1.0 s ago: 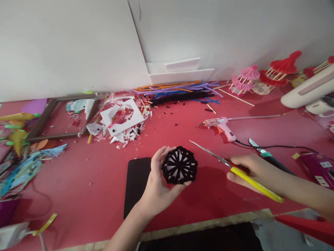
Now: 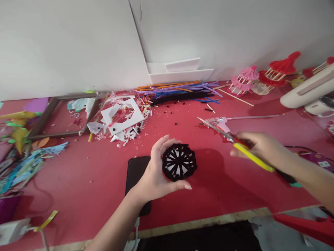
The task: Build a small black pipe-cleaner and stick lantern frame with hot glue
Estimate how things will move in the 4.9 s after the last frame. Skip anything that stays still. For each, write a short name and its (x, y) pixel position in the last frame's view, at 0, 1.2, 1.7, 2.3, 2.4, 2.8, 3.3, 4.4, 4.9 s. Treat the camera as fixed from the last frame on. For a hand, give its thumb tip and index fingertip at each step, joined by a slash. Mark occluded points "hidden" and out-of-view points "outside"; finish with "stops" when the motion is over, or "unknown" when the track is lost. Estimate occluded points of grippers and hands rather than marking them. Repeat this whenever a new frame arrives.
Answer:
black pipe-cleaner and stick lantern frame: (179, 162) (190, 157) (189, 157) (186, 146) (189, 146) (189, 146) (189, 146) (189, 146) (192, 151)
yellow-handled scissors: (237, 145) (228, 108) stops
black pipe cleaner: hidden hidden hidden (240, 68) (224, 119) (216, 143) (218, 152) (215, 153) (219, 158)
left hand: (191, 191)/(169, 138) (199, 179)/(185, 136) (197, 203)/(179, 139) (188, 160)/(181, 128) (191, 170)/(177, 128) (186, 158)/(184, 148) (184, 157)/(185, 158) (183, 154)/(184, 154) (185, 158)/(185, 157)
right hand: (227, 153)/(238, 149) (214, 96)/(209, 94) (172, 104)/(172, 99) (227, 72)/(216, 72) (209, 116)/(203, 114) (205, 148)/(196, 147) (204, 156)/(198, 156) (203, 158)/(198, 154) (207, 161)/(203, 161)

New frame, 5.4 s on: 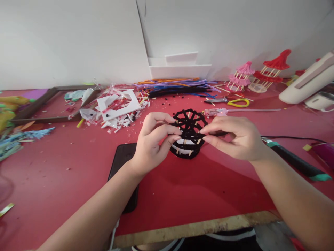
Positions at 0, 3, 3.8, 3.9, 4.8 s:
black pipe-cleaner and stick lantern frame: (188, 133) (177, 126) stops
pink hot glue gun: (218, 113) hidden (224, 143) (226, 142) (235, 136)
black pipe cleaner: (219, 134) (214, 149) stops
left hand: (178, 135)/(180, 134) (187, 142)/(168, 119) stops

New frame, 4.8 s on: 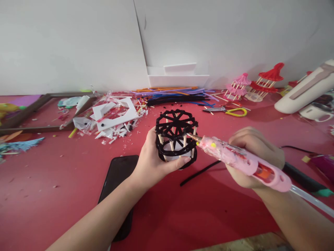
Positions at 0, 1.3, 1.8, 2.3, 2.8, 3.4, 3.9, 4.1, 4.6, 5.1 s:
black pipe-cleaner and stick lantern frame: (176, 137) (176, 137) (176, 138) (181, 141) (181, 141) (182, 141) (185, 143) stops
pink hot glue gun: hidden hidden (238, 114) (228, 122) (220, 126) stops
black pipe cleaner: (214, 164) (214, 164) (214, 164) (214, 164) (214, 164) (218, 168) (215, 158) (215, 158) (215, 152) (215, 144)
left hand: (188, 158)/(169, 130) (186, 158)/(169, 129) (185, 156)/(167, 129) (186, 163)/(170, 126) (186, 163)/(170, 127) (188, 165)/(170, 127) (188, 189)/(166, 154) (182, 161)/(180, 162) (177, 163)/(179, 160) (174, 157)/(178, 161)
right hand: (227, 152)/(231, 154) (237, 142)/(247, 155) (232, 123)/(244, 127) (226, 126)/(229, 130) (228, 133)/(221, 121) (210, 172)/(211, 174) (215, 156)/(215, 160) (212, 158)/(212, 161) (213, 152)/(214, 153) (218, 141)/(210, 145)

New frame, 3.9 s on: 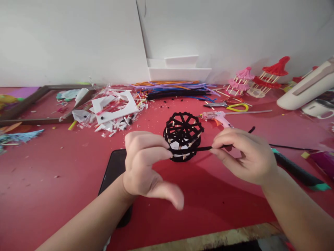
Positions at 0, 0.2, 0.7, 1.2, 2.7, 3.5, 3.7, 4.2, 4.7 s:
black pipe cleaner: (215, 148) (215, 148) (215, 142) (215, 134) (209, 131) stops
left hand: (187, 179)/(165, 146) (181, 153)/(179, 154) (177, 155)/(178, 152) (174, 150)/(177, 153) (176, 148)/(180, 148) stops
right hand: (214, 149)/(215, 152) (211, 150)/(211, 153) (213, 145)/(214, 145) (218, 135)/(210, 137) (211, 129)/(208, 129) (214, 129)/(208, 133) (215, 129)/(210, 132) (210, 128)/(207, 130) (209, 129)/(207, 131)

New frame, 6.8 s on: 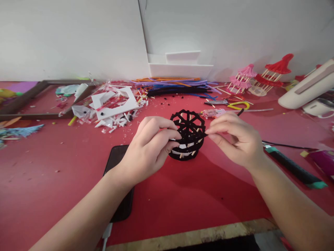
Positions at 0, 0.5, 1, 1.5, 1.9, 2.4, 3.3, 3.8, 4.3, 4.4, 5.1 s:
left hand: (173, 140)/(180, 140) (175, 142)/(182, 139) (179, 144)/(185, 138) (180, 143)/(185, 139) (180, 143)/(183, 139) (177, 142)/(180, 139) (177, 143)/(182, 138) (171, 143)/(187, 140) (172, 143)/(186, 139) (172, 143)/(186, 139) (147, 123)/(152, 132)
right hand: (210, 134)/(207, 136) (205, 140)/(203, 134) (199, 141)/(201, 143) (197, 140)/(211, 133) (196, 142)/(211, 126) (201, 138)/(211, 121) (207, 135)/(204, 136) (207, 138)/(204, 138) stops

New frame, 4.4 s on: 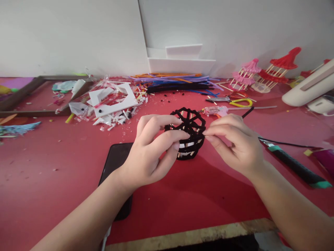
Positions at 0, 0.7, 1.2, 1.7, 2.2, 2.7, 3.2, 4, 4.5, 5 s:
left hand: (173, 142)/(186, 138) (146, 122)/(151, 131) (175, 154)/(170, 133) (171, 144)/(178, 138) (172, 141)/(179, 139) (163, 131)/(180, 137) (167, 140)/(183, 138) (166, 135)/(158, 132) (170, 140)/(162, 138) (169, 133)/(161, 131)

